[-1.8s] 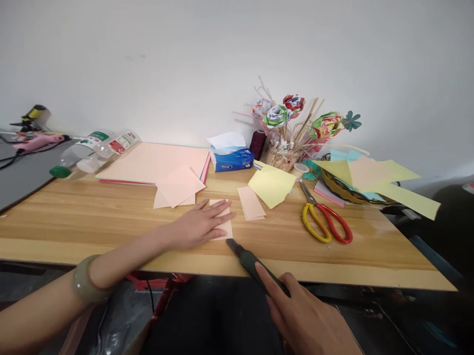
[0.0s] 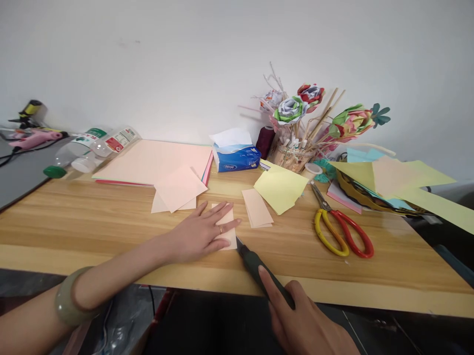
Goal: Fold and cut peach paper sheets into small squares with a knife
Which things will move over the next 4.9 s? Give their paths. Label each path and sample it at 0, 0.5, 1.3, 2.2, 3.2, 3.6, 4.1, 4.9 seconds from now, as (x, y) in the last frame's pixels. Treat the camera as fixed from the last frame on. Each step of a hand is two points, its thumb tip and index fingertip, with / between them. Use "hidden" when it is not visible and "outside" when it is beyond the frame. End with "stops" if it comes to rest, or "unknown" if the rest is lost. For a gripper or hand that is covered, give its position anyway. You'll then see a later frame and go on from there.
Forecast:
dark green utility knife: (258, 269) (256, 259) (252, 240) (282, 207) (268, 223) (252, 194) (332, 225) (334, 240)
small peach paper sheet: (224, 227) (225, 226) (226, 228) (223, 230) (253, 184) stops
small peach paper sheet: (181, 189) (181, 189) (181, 189) (181, 189) (181, 189) (189, 191) (183, 181) (229, 262)
left hand: (229, 243)/(238, 221) (230, 243)/(232, 209) (231, 243)/(229, 208) (224, 225)/(229, 208) (187, 167)/(189, 165) (187, 207)/(188, 189) (180, 193)/(186, 187) (204, 273)/(226, 256)
right hand: (280, 303)/(261, 270) (277, 290)/(259, 256) (270, 265)/(253, 235) (287, 234)/(284, 208) (285, 242)/(271, 217) (258, 206)/(248, 187) (337, 247)/(347, 228) (245, 291)/(234, 268)

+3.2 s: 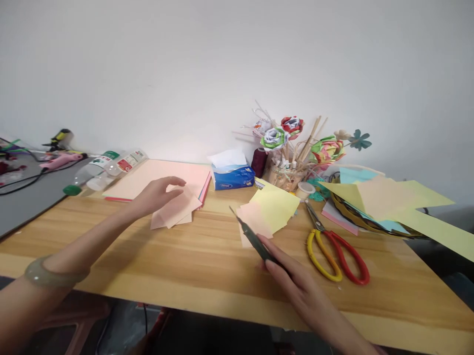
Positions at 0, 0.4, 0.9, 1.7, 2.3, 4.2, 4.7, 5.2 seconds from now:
dark green utility knife: (256, 243) (240, 212) (320, 246) (319, 257) stops
small peach paper sheet: (179, 206) (186, 208) (180, 200) (217, 282) (221, 269) stops
left hand: (184, 187)/(186, 184) (182, 224)/(185, 207) (175, 211)/(182, 205) (192, 293)/(213, 275) (199, 272)/(200, 282) unknown
right hand: (268, 263)/(258, 237) (245, 225)/(238, 206) (324, 270)/(334, 250) (230, 313)/(221, 288) (240, 279)/(234, 271) (245, 266)/(241, 268) stops

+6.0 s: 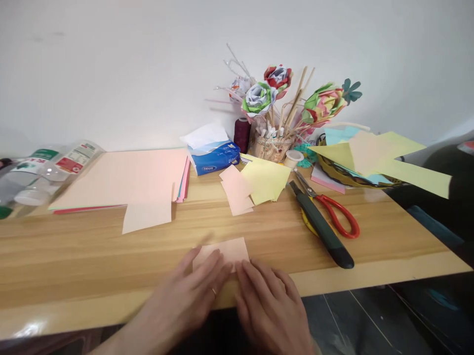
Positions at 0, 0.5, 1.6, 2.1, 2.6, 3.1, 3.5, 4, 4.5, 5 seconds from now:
dark green utility knife: (321, 227) (321, 227) (321, 227) (313, 213) (252, 296) (245, 291) (244, 290) (243, 288) (242, 286) (241, 284)
small peach paper sheet: (221, 258) (220, 261) (194, 260) (202, 232) stops
left hand: (211, 281)/(231, 268) (173, 308)/(200, 280) (168, 295)/(193, 275) (209, 243)/(214, 223) (205, 261)/(216, 219) (205, 254)/(216, 219) (205, 249)/(216, 219) (206, 248)/(216, 219) (207, 244)/(215, 213) (207, 243)/(214, 213)
right hand: (246, 287)/(236, 267) (248, 294)/(240, 268) (292, 258)/(294, 232) (317, 227)/(321, 217) (279, 330)/(255, 291) (272, 322)/(250, 285) (273, 322)/(250, 286) (270, 318)/(247, 281) (263, 314)/(247, 279) (268, 313)/(249, 278)

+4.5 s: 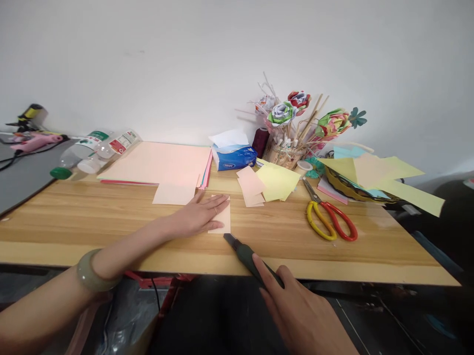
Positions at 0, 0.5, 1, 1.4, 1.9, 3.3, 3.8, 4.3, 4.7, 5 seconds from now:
dark green utility knife: (252, 261) (252, 258) (252, 247) (251, 238) (250, 227) (317, 235) (335, 216) stops
small peach paper sheet: (220, 214) (220, 215) (220, 215) (220, 215) (221, 215) (230, 204) (250, 181) stops
small peach paper sheet: (176, 188) (176, 188) (176, 188) (176, 188) (176, 188) (176, 188) (176, 188) (207, 208) (233, 247) (230, 240)
left hand: (224, 225)/(232, 202) (225, 224)/(230, 202) (224, 224)/(230, 203) (225, 225)/(232, 201) (224, 225)/(229, 199) (228, 193)/(226, 191) (187, 184)/(195, 166) (188, 218)/(201, 210) (223, 265)/(230, 249) (215, 244)/(218, 246)
right hand: (268, 285)/(257, 256) (274, 282)/(260, 253) (270, 267)/(257, 241) (265, 258)/(255, 232) (261, 242)/(252, 220) (323, 256)/(326, 229) (341, 226)/(344, 213) unknown

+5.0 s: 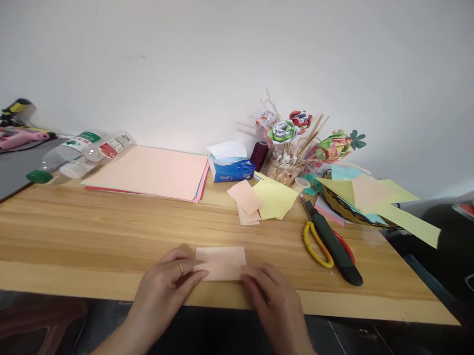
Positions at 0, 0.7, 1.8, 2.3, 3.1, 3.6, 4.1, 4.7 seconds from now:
small peach paper sheet: (221, 263) (222, 267) (220, 266) (220, 266) (220, 265) (222, 262) (219, 260) (204, 251)
left hand: (203, 270)/(206, 272) (199, 262)/(194, 265) unknown
right hand: (250, 275)/(242, 271) (246, 262)/(244, 269) (249, 254)/(242, 266) unknown

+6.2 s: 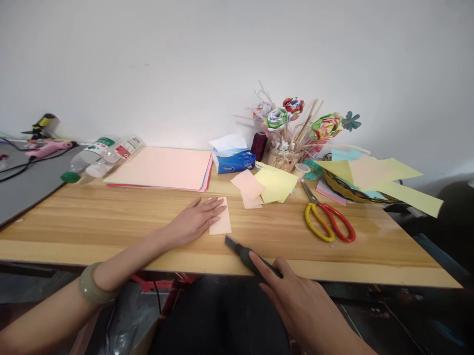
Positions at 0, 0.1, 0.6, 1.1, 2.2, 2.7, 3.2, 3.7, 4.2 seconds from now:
dark green utility knife: (254, 261) (254, 260) (252, 261) (254, 259) (254, 256) (254, 252) (253, 249) (252, 244) (250, 237)
right hand: (266, 282)/(252, 253) (265, 280)/(252, 251) (264, 284)/(250, 254) (265, 280)/(252, 249) (264, 274)/(254, 245) (267, 268)/(253, 243) (267, 264)/(253, 240) (262, 259)/(251, 233) (259, 252)/(249, 226)

